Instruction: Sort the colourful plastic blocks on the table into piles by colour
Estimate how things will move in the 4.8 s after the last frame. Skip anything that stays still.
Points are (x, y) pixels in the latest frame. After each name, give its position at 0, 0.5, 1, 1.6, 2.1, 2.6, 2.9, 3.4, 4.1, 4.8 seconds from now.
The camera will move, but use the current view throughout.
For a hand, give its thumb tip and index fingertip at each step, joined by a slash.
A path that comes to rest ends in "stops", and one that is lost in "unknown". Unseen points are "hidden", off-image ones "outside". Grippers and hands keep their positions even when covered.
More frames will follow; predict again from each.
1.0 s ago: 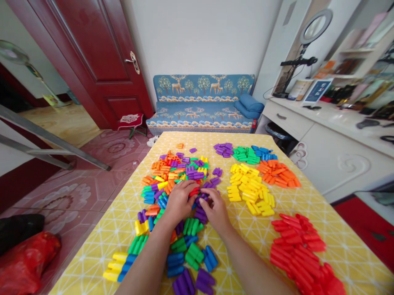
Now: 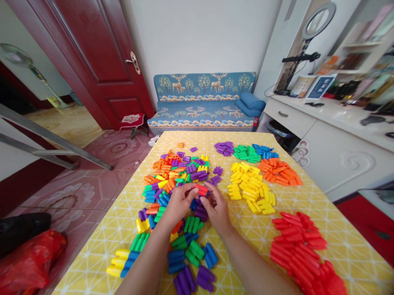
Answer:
red plastic block: (202, 190) (204, 197) (270, 224) (275, 227) (275, 227) hidden hidden hidden hidden hidden
red plastic block: hidden hidden hidden (185, 209) (202, 206) (267, 229) stops
green plastic block: (193, 225) (193, 225) (193, 225) (193, 225) (193, 225) (193, 225) (193, 225) (192, 215) (206, 199) (199, 201)
green plastic block: (161, 214) (161, 214) (161, 214) (161, 214) (161, 214) (161, 214) (161, 213) (160, 213) (160, 212) (193, 194)
left hand: (199, 188)/(204, 190) (201, 196)/(201, 197) (201, 196)/(200, 198) (185, 189)/(199, 186) (184, 190)/(199, 187) (184, 189)/(200, 188) (167, 186)/(181, 188) (182, 191)/(183, 193) (155, 219)/(165, 207) (195, 194)/(199, 188)
right hand: (203, 197)/(205, 183) (204, 198)/(204, 194) (272, 219)/(268, 220) (191, 221)/(184, 198) (207, 214)/(199, 198) (279, 227)/(257, 225) (210, 230)/(200, 219) (193, 215)/(188, 213) (210, 195)/(208, 197) (200, 204)/(201, 192)

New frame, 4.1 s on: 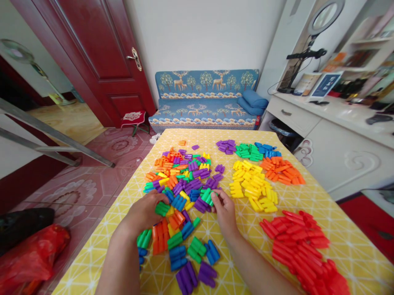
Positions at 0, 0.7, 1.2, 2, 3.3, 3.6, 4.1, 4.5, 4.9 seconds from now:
green plastic block: (208, 197) (201, 198) (203, 199) (241, 144) hidden hidden hidden hidden hidden
green plastic block: (163, 209) (196, 191) (196, 193) (196, 188) (194, 188) (210, 163) hidden hidden hidden
left hand: (157, 216)/(167, 204) (197, 192)/(201, 185) (198, 194)/(200, 191) (195, 193)/(191, 191) (195, 194)/(192, 187) (193, 190)/(191, 184) (192, 190)/(193, 186) stops
right hand: (212, 193)/(211, 195) (203, 202)/(203, 189) (203, 201)/(202, 191) (244, 142)/(248, 140) (195, 196)/(190, 188) (216, 165)/(216, 160) (259, 146)/(260, 147) (254, 140)/(255, 141) (229, 152)/(229, 147)

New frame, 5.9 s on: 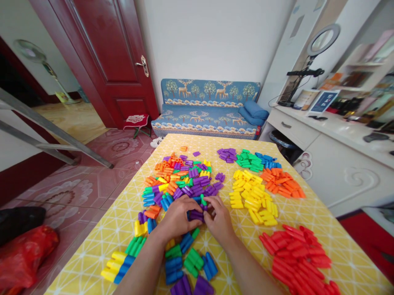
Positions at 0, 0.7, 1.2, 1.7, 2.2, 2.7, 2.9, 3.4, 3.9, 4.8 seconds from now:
yellow plastic block: hidden hidden hidden (164, 192) (181, 184) (199, 199) (198, 201) (180, 188) (201, 200) (255, 176)
purple plastic block: hidden hidden hidden hidden (185, 193) (190, 202) (184, 210) (194, 235) stops
left hand: (200, 223)/(203, 213) (171, 189)/(172, 181) (167, 195)/(169, 185) (169, 196)/(165, 183) (179, 188)/(177, 184) (200, 198)/(200, 194) (194, 195)/(198, 192) (183, 187)/(181, 181) (202, 203)/(201, 193) (197, 199)/(197, 194)
right hand: (208, 213)/(202, 199) (203, 211)/(199, 207) (203, 210)/(199, 206) (203, 210)/(199, 206) (204, 207)/(201, 203) (208, 205)/(202, 199) (206, 204)/(206, 200) (193, 219)/(196, 215) (205, 203)/(206, 195) (254, 176)/(257, 174)

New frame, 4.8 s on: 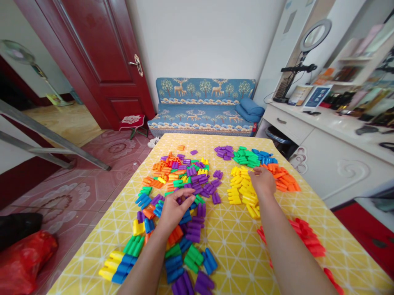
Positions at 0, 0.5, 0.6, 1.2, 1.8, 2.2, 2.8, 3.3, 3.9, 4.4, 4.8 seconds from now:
yellow plastic block: (203, 172) (203, 172) (202, 172) (213, 167) (234, 172) hidden hidden hidden hidden hidden hidden
yellow plastic block: hidden hidden hidden hidden hidden (199, 165) (195, 167) (187, 184) (252, 175) (246, 177) hidden
purple plastic block: (191, 171) (191, 171) (191, 171) (191, 171) (191, 171) (191, 171) (188, 168) (174, 189) (172, 191) (176, 197) (192, 203)
left hand: (195, 197)/(195, 192) (193, 196)/(193, 192) (193, 196)/(193, 191) (193, 195)/(192, 192) (193, 195)/(192, 192) (192, 195)/(192, 192) (189, 193)/(187, 185) (182, 188)/(177, 181) (178, 187)/(174, 182) (168, 185)/(179, 178) (185, 199)/(198, 186)
right hand: (251, 171)/(253, 170) (212, 175)/(203, 170) (209, 176)/(200, 170) (218, 166)/(215, 164) (239, 180)/(234, 181) (206, 169)/(202, 156) (191, 175)/(187, 163) (190, 196)/(188, 180) (250, 176)/(251, 173) (240, 180)/(241, 174) (188, 209)/(188, 192)

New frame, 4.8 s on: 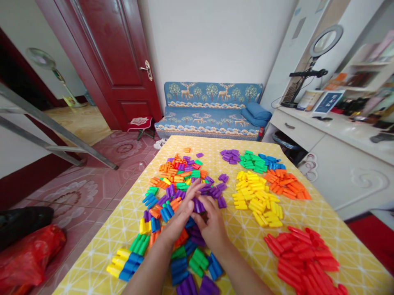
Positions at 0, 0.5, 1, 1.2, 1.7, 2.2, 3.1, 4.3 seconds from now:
purple plastic block: (199, 205) (216, 197) (213, 196) stops
left hand: (193, 201)/(204, 188) (171, 192)/(171, 181) (180, 194)/(176, 186) (180, 191)/(177, 186) (180, 190)/(177, 186) (180, 190)/(177, 186) stops
right hand: (194, 211)/(195, 194) (212, 198)/(216, 189) (209, 198)/(212, 188) (208, 198)/(211, 187) (206, 199)/(210, 188) (205, 200)/(208, 188) (205, 200)/(208, 188) (210, 196)/(211, 188)

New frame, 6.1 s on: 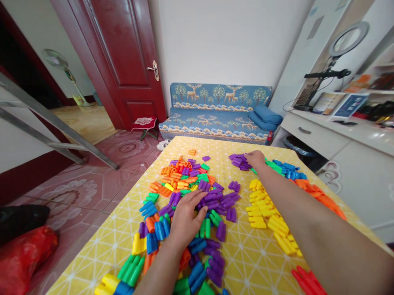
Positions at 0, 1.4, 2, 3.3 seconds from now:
purple plastic block: (235, 186) (235, 186) (234, 186) (228, 160)
right hand: (241, 151)/(242, 155) (235, 171)/(232, 166) (242, 188)/(227, 186) (231, 161)/(225, 160)

